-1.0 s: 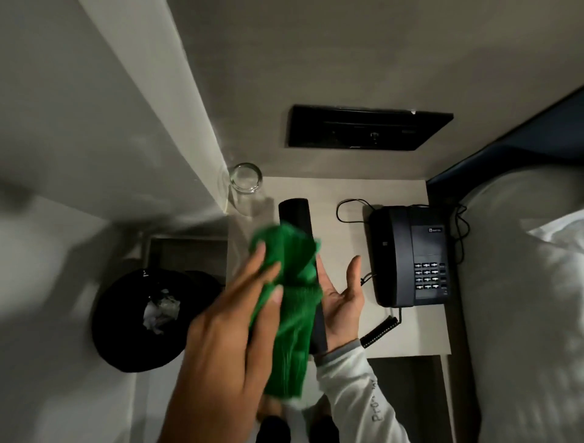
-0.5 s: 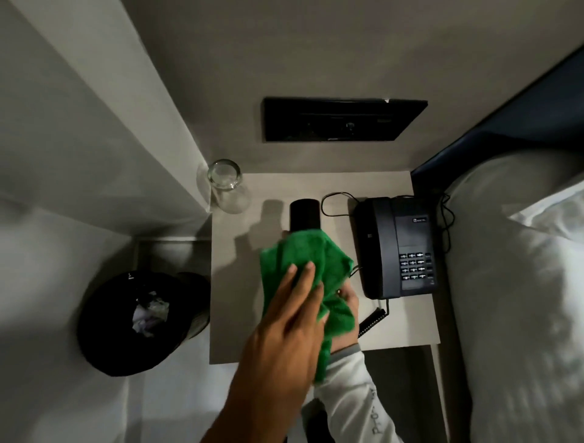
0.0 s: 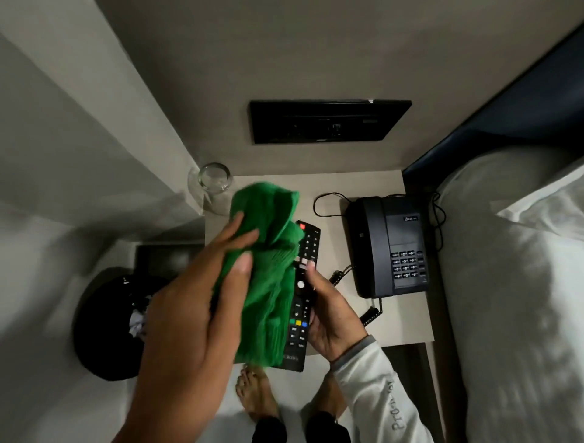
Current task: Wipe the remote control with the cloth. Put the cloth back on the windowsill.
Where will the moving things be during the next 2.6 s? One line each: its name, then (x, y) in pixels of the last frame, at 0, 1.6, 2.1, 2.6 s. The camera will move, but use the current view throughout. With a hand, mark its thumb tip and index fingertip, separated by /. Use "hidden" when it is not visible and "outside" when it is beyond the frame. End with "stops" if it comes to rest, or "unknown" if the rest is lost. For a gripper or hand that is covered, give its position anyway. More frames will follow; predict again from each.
green cleaning cloth: (263, 272) hidden outside hidden
black remote control: (299, 294) (302, 236) (271, 278) hidden
right hand: (302, 263)/(281, 269) (305, 195)/(299, 211) (153, 342)/(161, 329) unknown

